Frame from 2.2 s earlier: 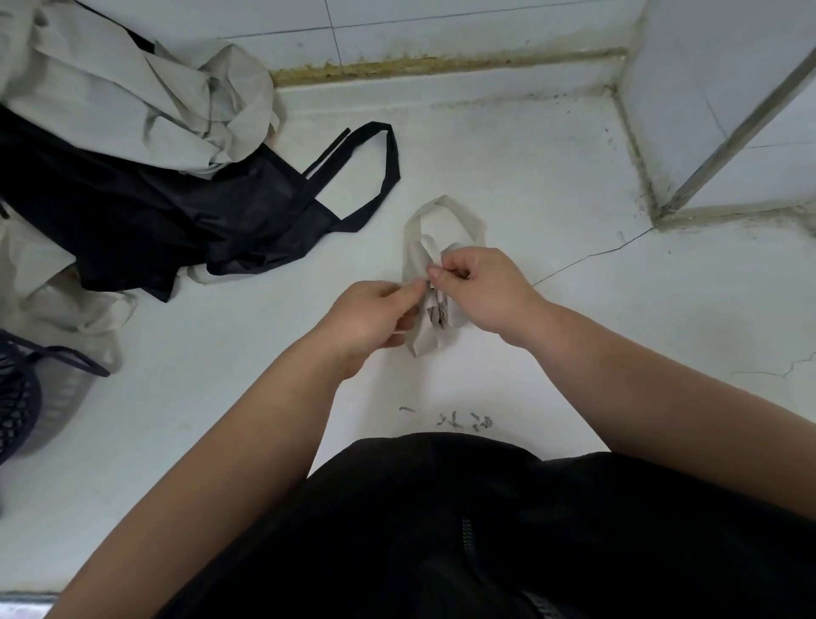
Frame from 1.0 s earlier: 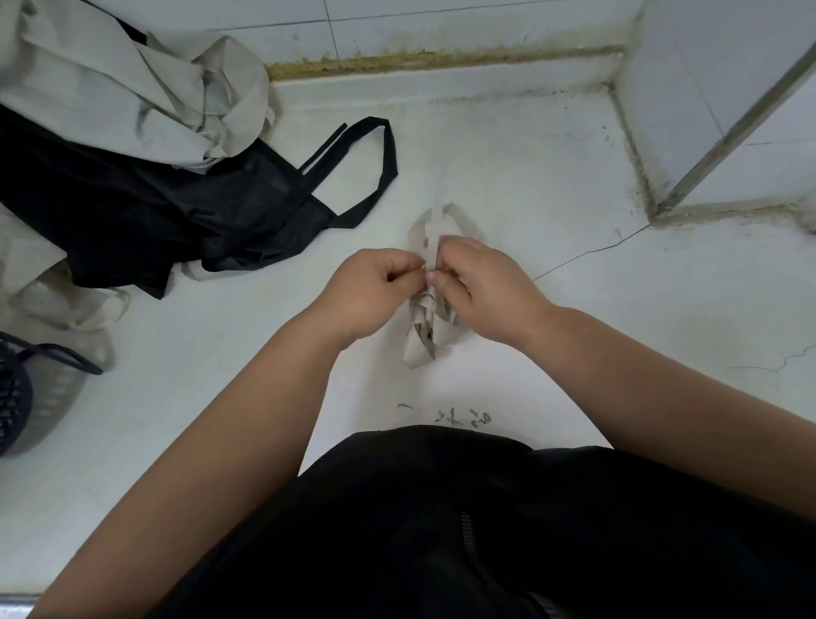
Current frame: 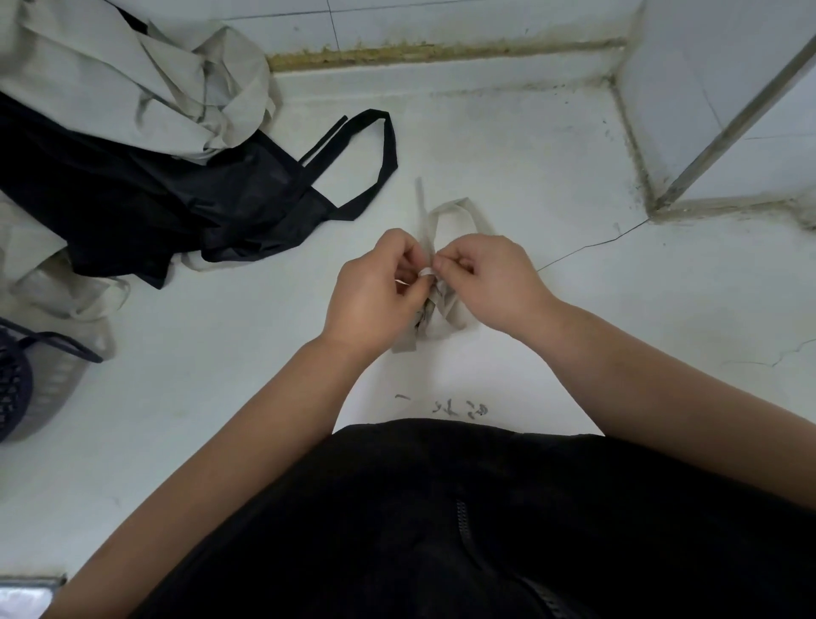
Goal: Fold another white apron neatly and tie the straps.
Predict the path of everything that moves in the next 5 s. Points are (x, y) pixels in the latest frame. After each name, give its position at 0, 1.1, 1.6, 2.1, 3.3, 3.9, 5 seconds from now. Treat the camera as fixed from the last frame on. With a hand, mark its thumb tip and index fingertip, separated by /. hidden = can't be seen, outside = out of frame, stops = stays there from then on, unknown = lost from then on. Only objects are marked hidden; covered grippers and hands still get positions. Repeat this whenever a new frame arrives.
white apron tied in a small bundle: (437, 301) (432, 299) (431, 294) (435, 296) (431, 288) (424, 288) (405, 246)
left hand: (429, 273)/(421, 266) (416, 271)/(412, 267) (410, 273)/(421, 270) (421, 275)/(415, 277) (399, 272)/(404, 280) (421, 273)/(387, 302) (348, 202)/(332, 222)
right hand: (436, 253)/(434, 268) (428, 263)/(423, 276) (427, 267)/(428, 285) (427, 268)/(432, 283) (443, 251)/(439, 258) (432, 254)/(440, 268) (399, 280)/(425, 281)

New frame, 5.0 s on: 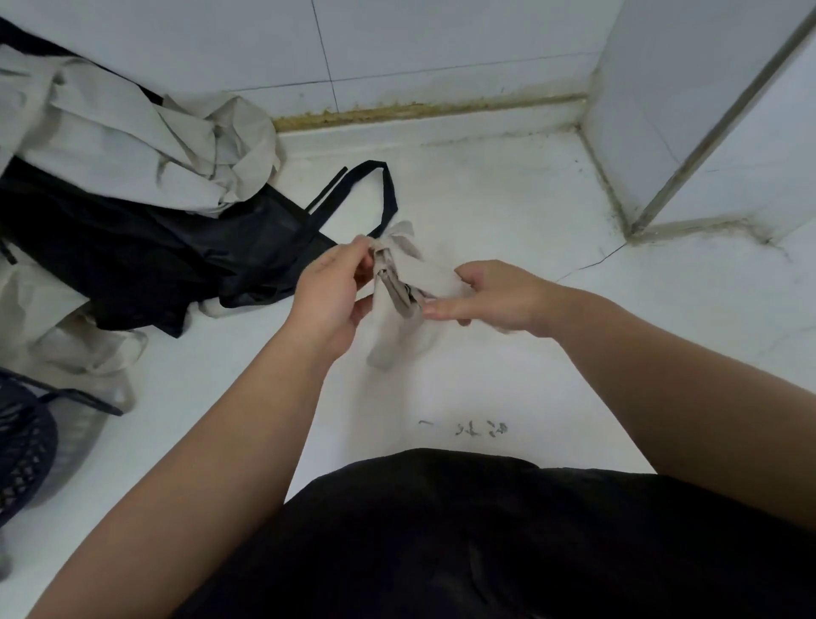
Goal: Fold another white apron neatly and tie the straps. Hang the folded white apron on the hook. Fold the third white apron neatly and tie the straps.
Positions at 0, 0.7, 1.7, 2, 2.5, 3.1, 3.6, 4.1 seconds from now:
white apron tied in a small bundle: (408, 281) (486, 297) outside outside outside outside stops
left hand: (370, 244)/(360, 263) (614, 197)/(619, 217) unknown
right hand: (422, 311)/(445, 311) (670, 157)/(659, 161) unknown

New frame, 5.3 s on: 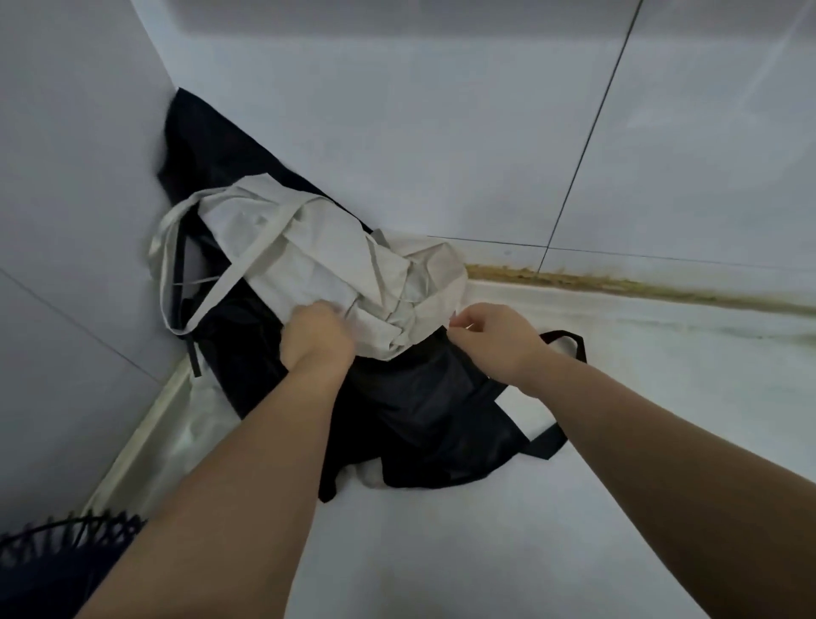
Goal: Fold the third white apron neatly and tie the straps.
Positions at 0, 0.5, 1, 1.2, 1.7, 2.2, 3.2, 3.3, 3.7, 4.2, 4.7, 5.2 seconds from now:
white apron with utensil print: (334, 268) (564, 528) outside outside hidden hidden hidden hidden hidden hidden hidden hidden
left hand: (334, 327)/(318, 306) (564, 497)/(579, 483) (561, 480)/(551, 413) (702, 581)/(689, 591) unknown
right hand: (447, 322)/(444, 324) (504, 361)/(513, 355) outside outside unknown

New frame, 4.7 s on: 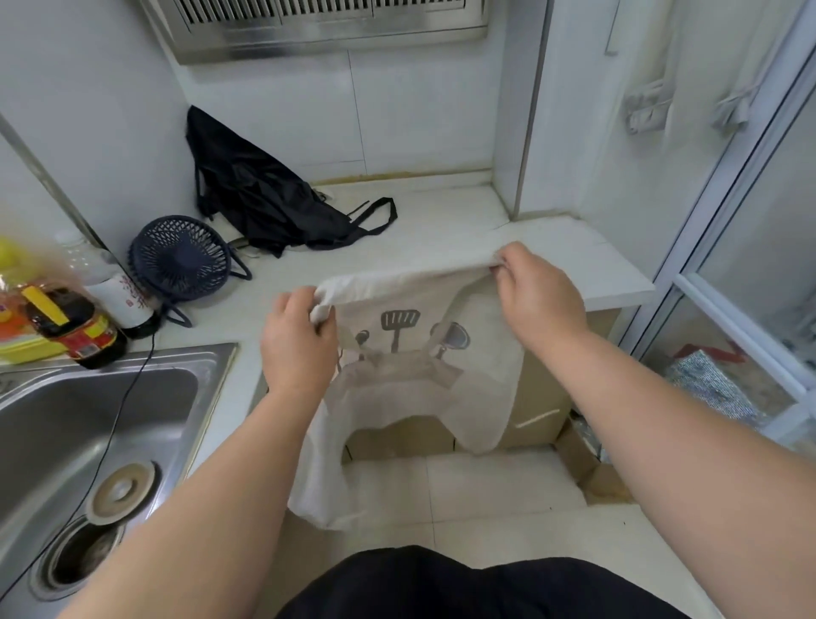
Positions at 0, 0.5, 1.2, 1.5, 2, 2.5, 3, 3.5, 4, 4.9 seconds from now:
white apron with utensil print: (408, 370) (411, 403) (432, 269) (449, 181) (433, 180) (426, 246) (427, 240) (420, 217) (424, 241) (427, 262)
left hand: (326, 314)/(320, 314) (321, 308)/(320, 332) (367, 168)/(376, 159) (389, 97)/(394, 88) (385, 123)/(391, 113) (410, 217)/(401, 225) (414, 201)/(410, 200) (388, 150)/(390, 149) (376, 175)/(379, 175) (392, 249)/(387, 239)
right hand: (503, 278)/(502, 280) (496, 281)/(495, 292) (503, 147)/(492, 134) (487, 83)/(484, 63) (454, 113)/(454, 100) (431, 200)/(436, 201) (420, 218)/(422, 218) (405, 185)/(413, 186) (419, 176)/(420, 176) (414, 248)/(416, 236)

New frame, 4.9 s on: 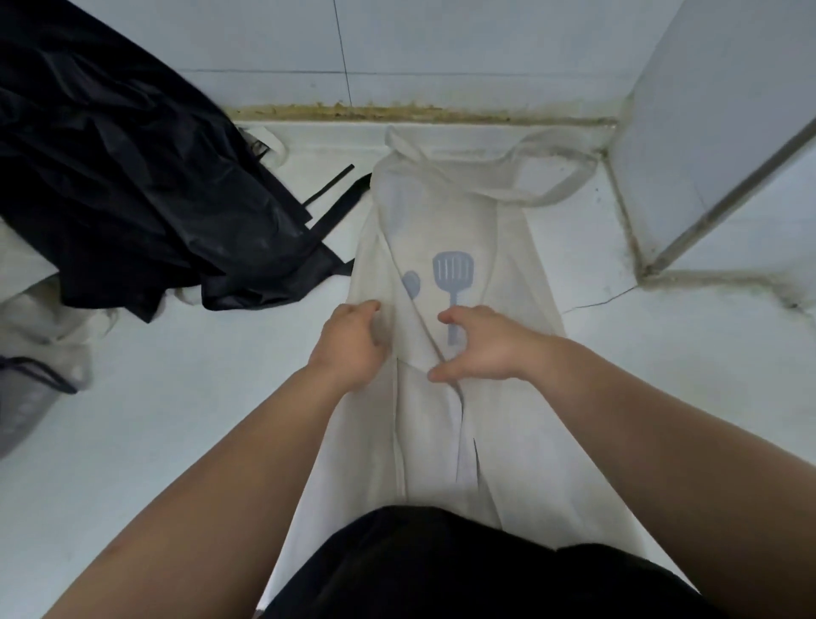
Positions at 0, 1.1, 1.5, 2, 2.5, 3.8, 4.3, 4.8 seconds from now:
white apron with utensil print: (449, 376) (424, 363) (439, 350) (431, 333) (427, 337) (443, 366) (433, 368) (429, 370)
left hand: (380, 340)/(375, 299) (328, 292)/(331, 260) (347, 277)/(373, 254) (360, 234)/(359, 240) (340, 231)/(351, 229) (438, 355)/(445, 348) (410, 312)/(410, 319) (297, 256)/(292, 230)
right hand: (425, 373)/(434, 311) (427, 271)/(440, 299) (527, 208)/(551, 222) (388, 281)/(405, 284) (374, 274)/(391, 260) (468, 331)/(467, 334) (433, 323)/(449, 332) (424, 337)/(441, 330)

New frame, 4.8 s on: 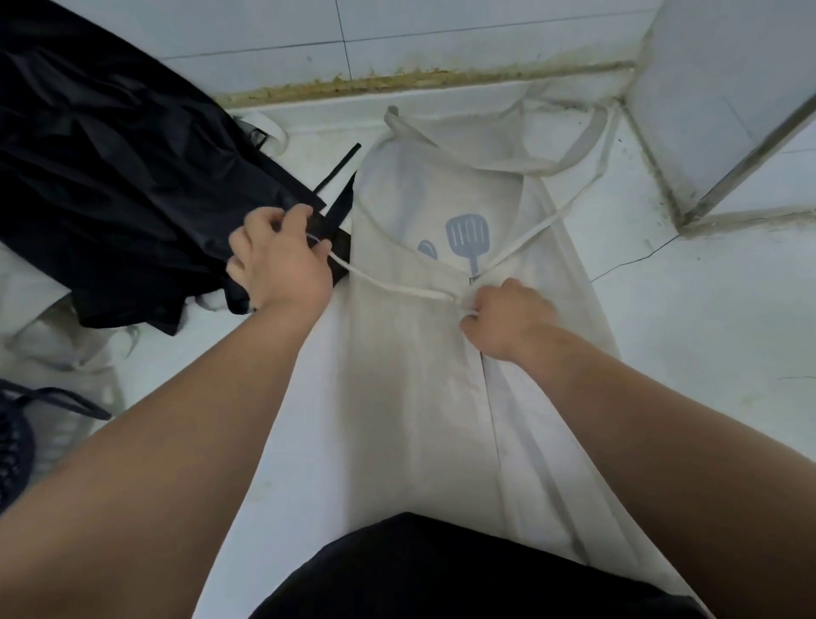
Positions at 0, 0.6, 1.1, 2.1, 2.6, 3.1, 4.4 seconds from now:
white apron with utensil print: (474, 345) (471, 335) (476, 351) (507, 443) (501, 428) (506, 431) (524, 491)
left hand: (322, 241)/(313, 213) (424, 314)/(424, 290) (447, 355)/(436, 328) (501, 523)/(494, 551) (512, 541)/(505, 539) (560, 538)/(514, 539) (594, 567)/(648, 503)
right hand: (466, 311)/(479, 302) (458, 284)/(471, 275) (519, 353)/(548, 367) (521, 466)/(551, 509) (548, 513)/(518, 465) (576, 544)/(615, 454) (641, 608)/(635, 594)

